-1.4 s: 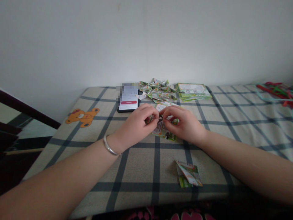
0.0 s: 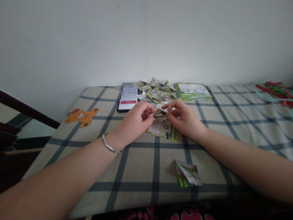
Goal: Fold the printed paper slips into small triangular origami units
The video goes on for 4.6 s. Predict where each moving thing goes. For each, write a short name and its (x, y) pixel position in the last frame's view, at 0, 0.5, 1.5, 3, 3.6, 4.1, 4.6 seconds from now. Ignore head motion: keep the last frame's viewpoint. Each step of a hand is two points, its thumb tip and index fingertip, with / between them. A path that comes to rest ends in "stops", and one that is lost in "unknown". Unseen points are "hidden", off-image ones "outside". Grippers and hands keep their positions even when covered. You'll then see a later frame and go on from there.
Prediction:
small folded printed origami unit: (160, 112) (161, 113) (161, 115) (160, 121) (161, 123) (162, 123) (162, 120)
left hand: (152, 115)/(154, 113) (151, 113)/(153, 111) (158, 120)/(158, 114) (156, 120)/(156, 121) (157, 123)/(156, 124) (157, 123)/(156, 124) (154, 121)/(154, 121)
right hand: (168, 117)/(169, 113) (169, 112)/(173, 112) (165, 119)/(163, 116) (160, 123)/(161, 124) (165, 123)/(163, 123) (168, 122)/(169, 122) (169, 123)/(169, 118)

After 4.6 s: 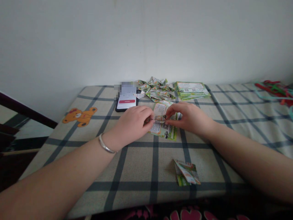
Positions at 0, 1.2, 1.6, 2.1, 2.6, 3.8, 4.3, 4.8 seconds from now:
left hand: (152, 120)/(152, 120) (156, 122)/(148, 123) (156, 123)/(148, 122) (155, 123)/(152, 118) (153, 123)/(152, 119) (150, 129)/(153, 130) (143, 129)/(146, 132) (143, 125)/(144, 128)
right hand: (167, 122)/(167, 117) (160, 121)/(164, 122) (159, 121)/(164, 121) (159, 121)/(164, 119) (163, 121)/(163, 119) (170, 126)/(167, 129) (173, 125)/(168, 128) (175, 122)/(168, 125)

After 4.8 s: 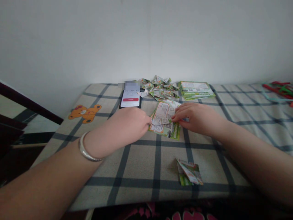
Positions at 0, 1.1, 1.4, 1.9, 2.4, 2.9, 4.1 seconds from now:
small folded printed origami unit: (162, 120) (163, 119) (163, 119) (165, 120) (164, 118) (168, 105) (178, 95)
left hand: (147, 123)/(148, 126) (156, 121)/(157, 119) (157, 120)/(156, 120) (160, 122)/(159, 121) (158, 121)/(155, 122) (155, 118)/(157, 114) (154, 131)/(160, 123)
right hand: (179, 121)/(172, 123) (171, 120)/(170, 119) (171, 121)/(170, 122) (171, 121)/(169, 120) (172, 124)/(170, 121) (179, 111)/(177, 112) (188, 101)/(187, 98)

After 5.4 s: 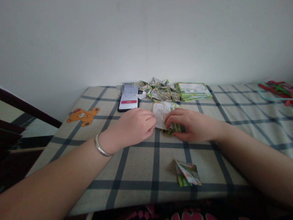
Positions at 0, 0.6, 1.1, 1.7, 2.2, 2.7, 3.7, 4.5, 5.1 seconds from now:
green and white printed paper slip: (164, 118) (163, 117) (163, 126) (161, 128) (161, 126) (160, 125) (161, 127) (162, 124) (163, 123)
left hand: (154, 126)/(152, 125) (158, 131)/(155, 130) (153, 123)/(156, 118) (153, 120)/(156, 120) (154, 124)/(157, 120) (154, 125)/(152, 116) (153, 125)/(145, 119) (152, 120)/(150, 116) (153, 117)/(154, 116)
right hand: (175, 134)/(168, 130) (169, 132)/(168, 133) (171, 140)/(173, 142) (165, 131)/(166, 131) (161, 122)/(166, 121) (162, 122)/(165, 120) (162, 124)/(166, 122) (163, 119)/(166, 118) (164, 117)/(166, 116)

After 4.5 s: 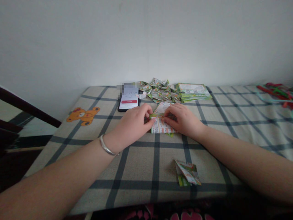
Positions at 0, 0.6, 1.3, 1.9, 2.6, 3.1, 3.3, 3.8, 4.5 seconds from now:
green and white printed paper slip: (163, 125) (163, 123) (161, 116) stops
left hand: (153, 120)/(151, 116) (154, 118)/(155, 116) (148, 110)/(149, 107) (148, 109)/(150, 107) (148, 109)/(149, 106) (150, 111)/(150, 106) (151, 112)/(150, 107) (151, 110)/(149, 106) (151, 110)/(150, 107)
right hand: (163, 119)/(166, 119) (165, 117)/(167, 116) (167, 114)/(167, 107) (168, 111)/(169, 108) (169, 109)/(168, 106) stops

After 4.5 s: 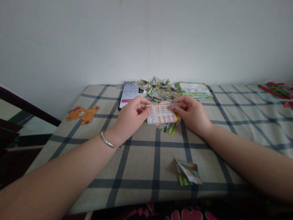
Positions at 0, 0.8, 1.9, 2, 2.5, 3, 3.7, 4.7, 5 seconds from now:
green and white printed paper slip: (163, 114) (161, 116) (161, 119) stops
left hand: (152, 108)/(151, 106) (152, 110)/(151, 109) (150, 114)/(149, 115) (150, 114)/(149, 115) (150, 115)/(152, 115) (146, 120)/(156, 121) (143, 126)/(155, 125) (143, 129)/(153, 132) (144, 130)/(150, 133)
right hand: (170, 108)/(171, 104) (170, 110)/(170, 106) (169, 113)/(168, 112) (169, 113)/(167, 112) (168, 114)/(168, 112) (168, 113)/(168, 112) (165, 128)/(161, 127) (163, 131)/(156, 130) (163, 132)/(155, 130)

